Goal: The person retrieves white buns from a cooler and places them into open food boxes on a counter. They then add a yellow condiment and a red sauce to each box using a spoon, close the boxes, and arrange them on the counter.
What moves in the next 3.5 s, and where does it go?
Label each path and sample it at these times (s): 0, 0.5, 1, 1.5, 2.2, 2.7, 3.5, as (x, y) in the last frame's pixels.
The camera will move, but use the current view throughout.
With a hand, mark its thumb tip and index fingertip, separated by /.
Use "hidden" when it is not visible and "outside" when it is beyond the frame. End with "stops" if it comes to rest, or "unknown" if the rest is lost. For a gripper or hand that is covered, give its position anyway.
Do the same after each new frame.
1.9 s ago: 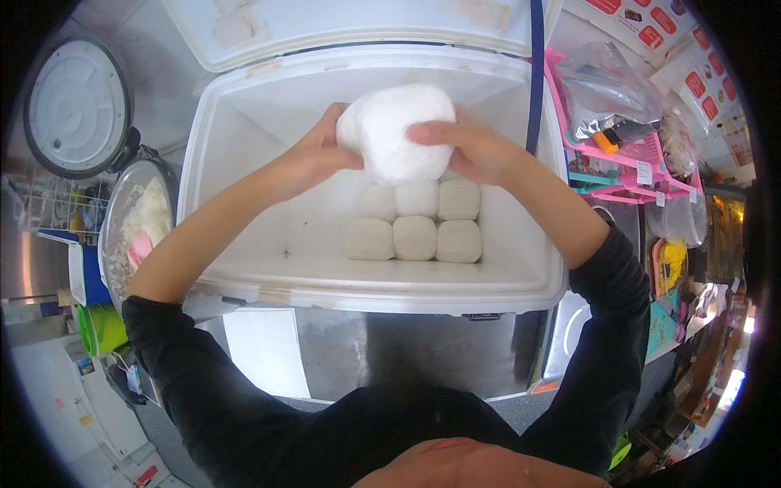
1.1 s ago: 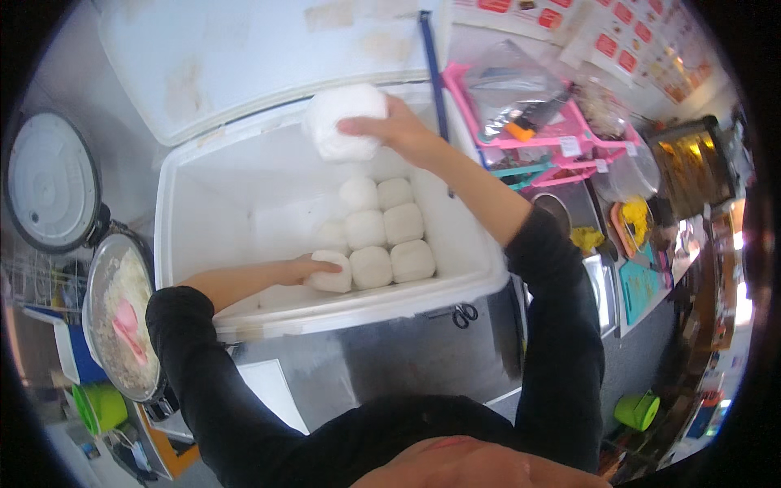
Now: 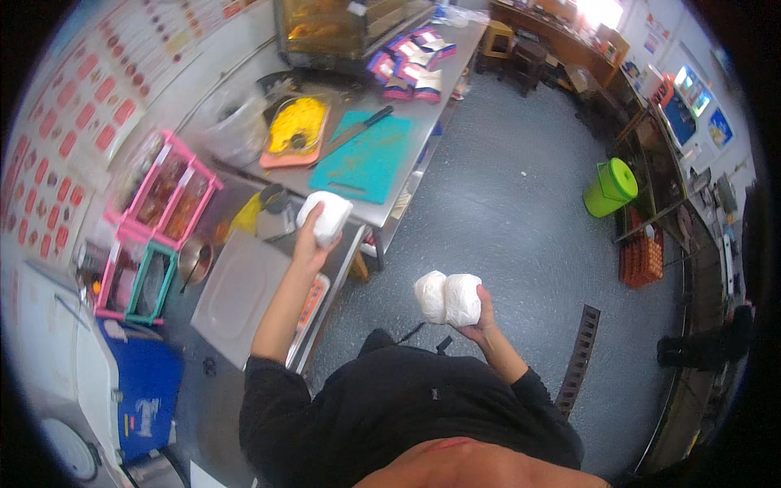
white wrapped bun: (325, 215) (358, 149) stops
white wrapped bun: (431, 296) (472, 129) (427, 81) (433, 93) (425, 84) stops
white wrapped bun: (461, 299) (494, 133) (428, 73) (424, 85) (431, 45) stops
left hand: (318, 208)/(320, 205) (355, 147)/(349, 153) (413, 124)/(395, 120) (425, 119)/(403, 120) (489, 195)/(496, 199) (485, 196)/(491, 201) (491, 201)/(496, 207)
right hand: (480, 286)/(447, 279) (498, 135)/(485, 133) (422, 82)/(415, 83) (431, 97)/(410, 101) (427, 48)/(422, 55) (424, 45)/(418, 53) (423, 44)/(416, 51)

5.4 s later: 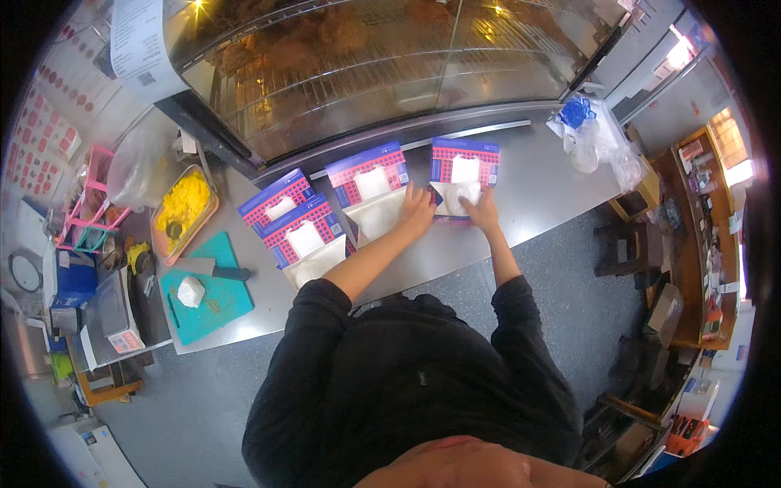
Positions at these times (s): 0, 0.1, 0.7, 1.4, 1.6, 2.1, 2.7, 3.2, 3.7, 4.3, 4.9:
white wrapped bun: (190, 292) (190, 292) (190, 292) (197, 281) (273, 264) (319, 184) (302, 227) (311, 234) (287, 231) stops
pink and blue food box: (310, 246) (310, 246) (310, 246) (310, 246) (310, 246) (327, 266) (313, 261) stops
pink and blue food box: (277, 204) (277, 204) (277, 204) (277, 204) (277, 204) (277, 204) (296, 205) (302, 208) (282, 213) (283, 205) (283, 205)
clear plastic glove: hidden hidden hidden hidden hidden hidden (181, 133) (181, 133) (188, 123) (188, 204) (262, 210)
left hand: (430, 219)/(432, 204) (428, 216)/(427, 208) (225, 257)/(197, 268) (215, 282)/(186, 276) (282, 284)/(260, 251) (295, 245)/(303, 250) (291, 241)/(275, 240) (291, 243)/(292, 245) (192, 138)/(190, 132) (221, 228)/(213, 224) (264, 213)/(255, 217)
right hand: (462, 197)/(481, 185) (459, 197)/(476, 186) (454, 192)/(461, 180) (268, 261)/(263, 254) (279, 266)/(280, 253) (320, 200)/(330, 171) (301, 230)/(303, 214) (306, 232)/(321, 212) (297, 220)/(307, 208) (224, 207)/(221, 188) (305, 196)/(309, 187)

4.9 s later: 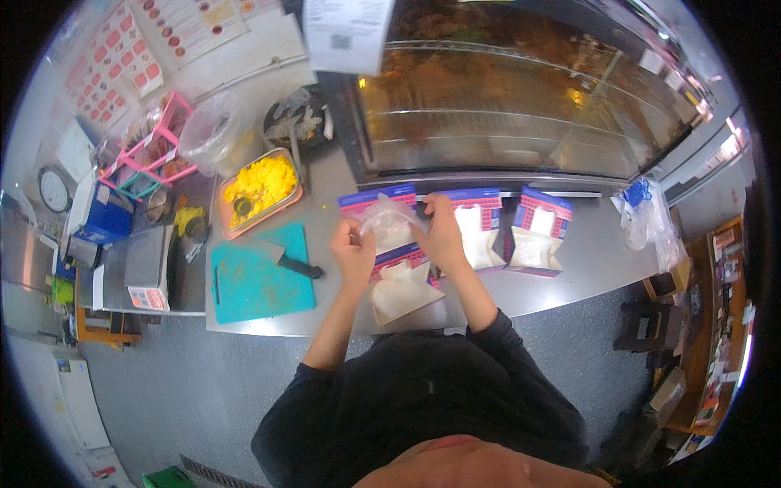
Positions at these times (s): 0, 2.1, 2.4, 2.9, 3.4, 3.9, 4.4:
sliding glass door: (470, 110) (589, 104) (615, 117) stops
fried chicken piece: hidden hidden hidden hidden (447, 98) (482, 247) (489, 250)
left hand: (373, 225)/(363, 226) (356, 283)/(322, 276) (351, 287)/(324, 280) (350, 300)/(322, 297) (385, 303)/(381, 291) (449, 283)/(452, 267) (455, 287)/(455, 270)
right hand: (418, 221)/(426, 214) (490, 118)/(502, 107) (500, 133)/(502, 118) (452, 148)/(449, 141) (429, 125)/(440, 118) (480, 249)/(491, 242) (487, 185)/(492, 166)

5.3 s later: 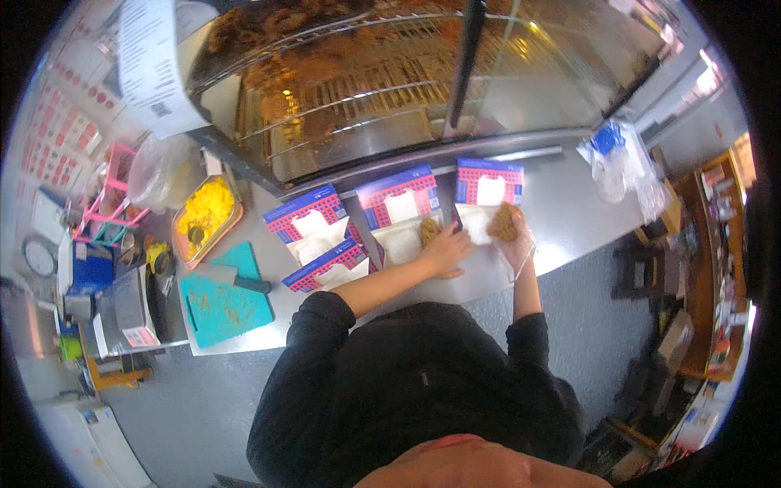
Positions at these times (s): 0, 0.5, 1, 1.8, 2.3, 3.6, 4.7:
left hand: (461, 273)/(476, 245) (458, 275)/(465, 243) (300, 292)/(290, 281) (276, 301)/(267, 290) (273, 308)/(264, 298) (328, 313)/(308, 289) (271, 265)/(282, 252)
right hand: (516, 214)/(507, 203) (493, 231)/(509, 204) (280, 106)/(257, 84) (261, 91)/(240, 66) (240, 93)/(245, 72) (341, 277)/(334, 259) (295, 52)/(303, 38)

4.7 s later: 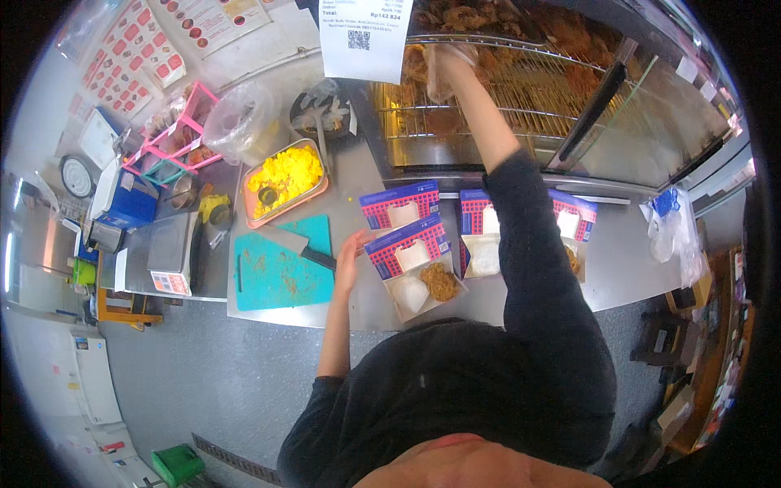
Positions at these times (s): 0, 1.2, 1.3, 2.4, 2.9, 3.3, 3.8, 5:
fried chicken piece: (417, 65) (412, 227) (413, 228) (542, 77) hidden hidden hidden hidden
fried chicken piece: hidden hidden hidden hidden hidden hidden (447, 97) (424, 230)
left hand: (353, 240)/(363, 231) (394, 263)/(375, 238) (389, 263)/(374, 240) (387, 265)/(371, 239) (385, 266)/(369, 241) (378, 264)/(366, 238) (381, 265)/(363, 238) (388, 263)/(370, 237)
right hand: (435, 44)/(443, 34) (405, 241)/(412, 222) (410, 249)/(415, 225) (516, 71)/(529, 58) unknown

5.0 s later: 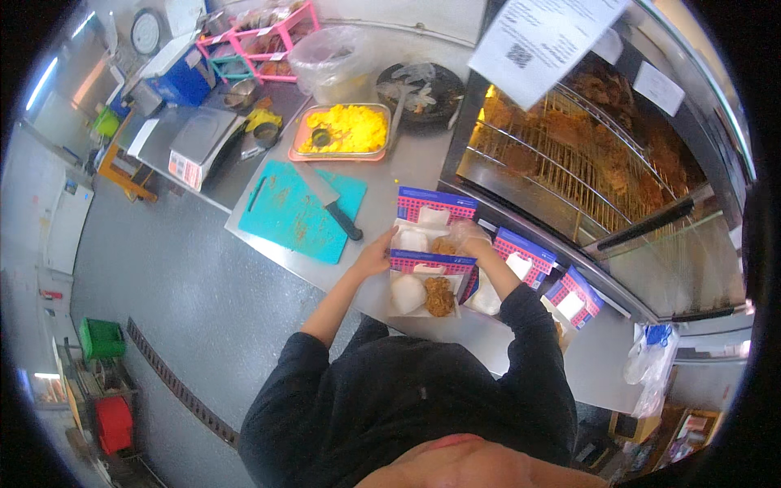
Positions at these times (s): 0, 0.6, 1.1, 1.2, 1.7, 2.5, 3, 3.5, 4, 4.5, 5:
clear plastic glove: hidden hidden hidden hidden (399, 94) (383, 79) (383, 79) (383, 79) (383, 79) (383, 79) hidden
bunch of red sauce packets: hidden hidden hidden hidden hidden (269, 71) (270, 69) (264, 118) (291, 139) (288, 142) (309, 127)
small orange-brown sauce packet: hidden (263, 103) (263, 103) (263, 103) (263, 103) (263, 103) (263, 103) (263, 103) (270, 106) (256, 46) hidden
left hand: (398, 259)/(395, 228) (336, 128)/(345, 123) (319, 86)/(320, 85) (325, 145)/(332, 150) (406, 82)/(430, 94) (281, 89)/(285, 83) (289, 75)/(289, 72) (281, 129)/(284, 128) (280, 111)/(280, 112) (265, 45)/(256, 42) (279, 85)/(279, 86)
right hand: (443, 239)/(454, 234) (370, 212)/(378, 205) (348, 163)/(365, 151) (372, 137)/(398, 132) (395, 108)/(411, 103) (365, 154)/(365, 154) (349, 154)/(350, 157) (297, 127)/(307, 118) (313, 146)/(315, 148) (308, 148)/(311, 150) (325, 140)/(337, 139)

